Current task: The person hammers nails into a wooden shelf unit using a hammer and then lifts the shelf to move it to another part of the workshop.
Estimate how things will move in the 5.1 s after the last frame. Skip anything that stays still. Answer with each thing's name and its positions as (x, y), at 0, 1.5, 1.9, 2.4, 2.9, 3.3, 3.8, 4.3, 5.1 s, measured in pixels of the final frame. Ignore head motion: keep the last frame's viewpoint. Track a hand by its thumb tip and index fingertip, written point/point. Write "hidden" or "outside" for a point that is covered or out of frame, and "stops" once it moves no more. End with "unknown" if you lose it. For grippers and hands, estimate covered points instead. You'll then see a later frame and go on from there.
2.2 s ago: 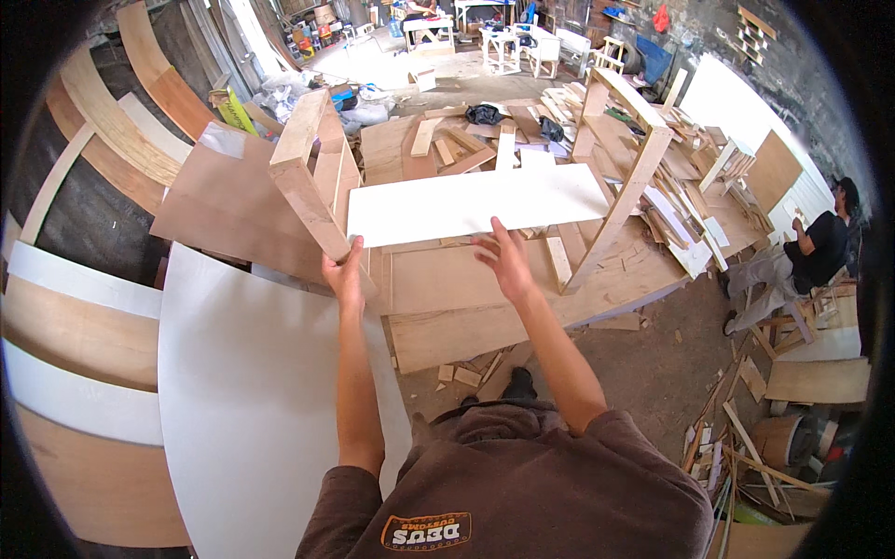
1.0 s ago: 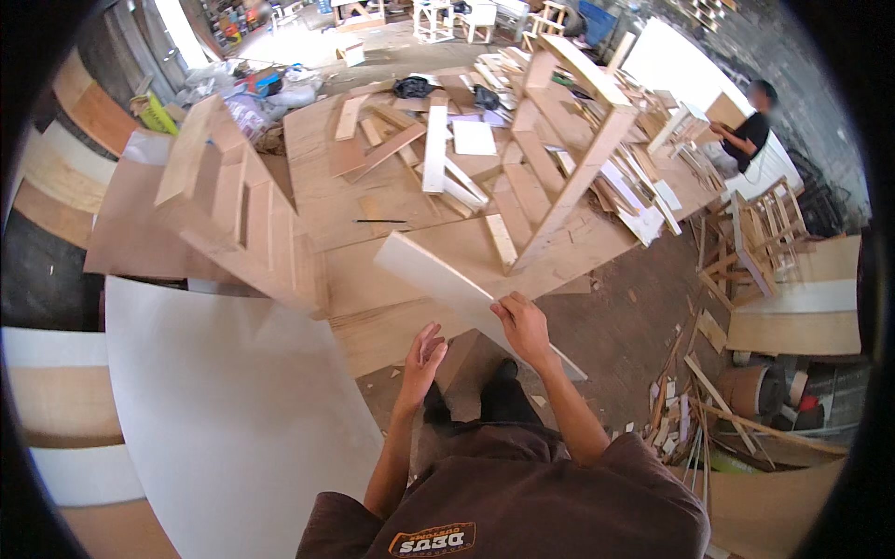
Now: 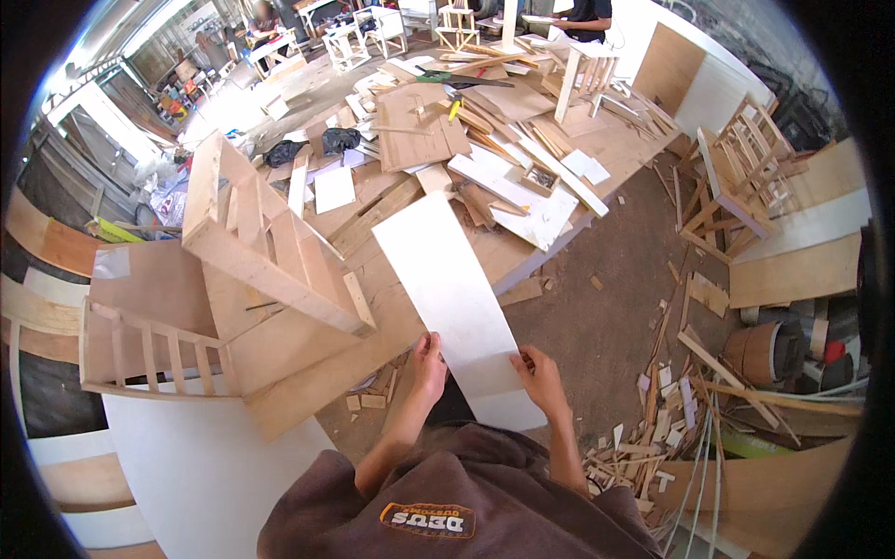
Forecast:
white rectangular board: (456, 307) (265, 234) stops
wooden shelf unit with slatted sides: (287, 342) (287, 342) (287, 342) (290, 346) (297, 343) (291, 379) (272, 402) (286, 359) (281, 332)
left hand: (433, 334)/(440, 334) (381, 371)/(378, 365) (320, 459)/(321, 449) (147, 413)/(136, 411) (99, 360)/(89, 366) (92, 355)/(83, 353) (85, 381)/(74, 379) (90, 338)/(78, 338) (112, 258)/(101, 251)
right hand: (513, 356)/(519, 354) (367, 255)/(354, 239) (251, 286)/(258, 214) (201, 225)/(223, 183) (189, 237)/(204, 207) (143, 352)/(152, 350) (136, 372)/(148, 373) (168, 334)/(183, 335) (169, 374)/(181, 393)

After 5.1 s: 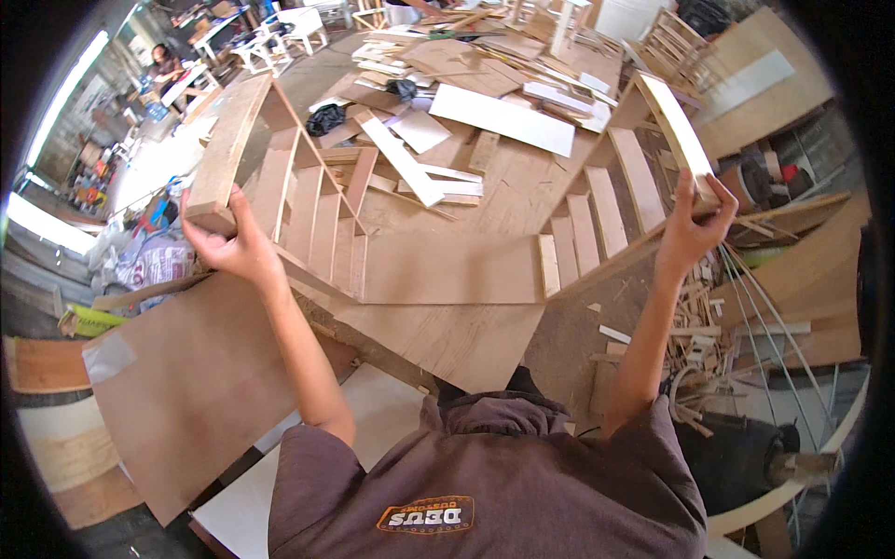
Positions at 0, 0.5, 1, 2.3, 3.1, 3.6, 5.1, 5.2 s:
wooden shelf unit with slatted sides: (452, 270) (459, 268) (460, 270) (633, 292) (665, 263) (662, 231) (681, 149) (680, 150)
left hand: (234, 190)/(190, 193) (245, 234)/(215, 233) (203, 173)/(197, 164) (665, 135)/(644, 101) (685, 152)/(675, 137) (675, 139)/(669, 130) (675, 95)/(668, 89) (671, 97)/(663, 91)
right hand: (687, 172)/(705, 176) (682, 193)/(702, 192) (676, 141)/(698, 128) (802, 307)/(794, 302) (767, 275)/(771, 280) (749, 238)/(753, 246) (734, 128)/(736, 132) (729, 124)/(731, 128)

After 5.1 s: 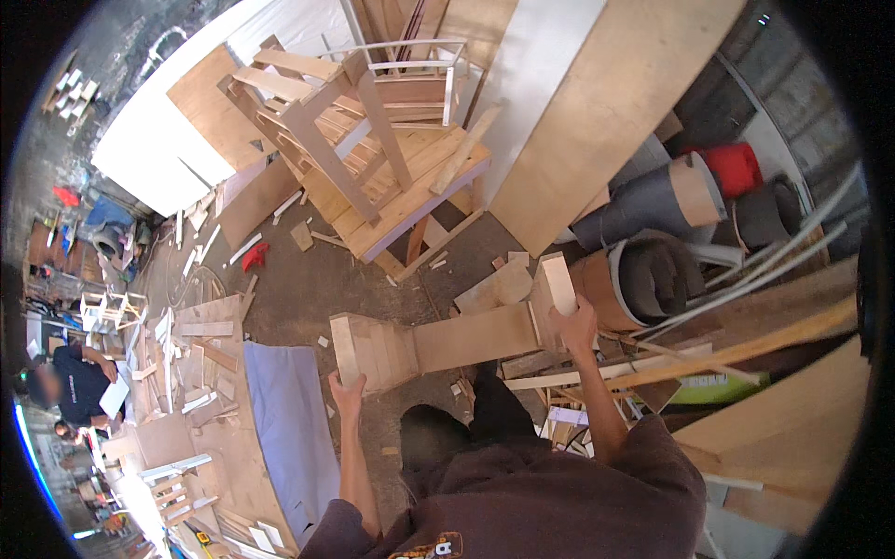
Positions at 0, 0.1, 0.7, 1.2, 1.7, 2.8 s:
wooden shelf unit with slatted sides: (473, 337) (474, 328) (450, 272) stops
left hand: (364, 373)/(345, 366) (365, 361)/(347, 356) (378, 294)/(361, 299) (380, 310)/(357, 316) (402, 399)/(403, 399) outside
right hand: (556, 310)/(569, 298) (541, 284)/(554, 272) (499, 213)/(510, 195) (491, 302)/(495, 289) (447, 361)/(451, 357) (351, 548)/(350, 542)

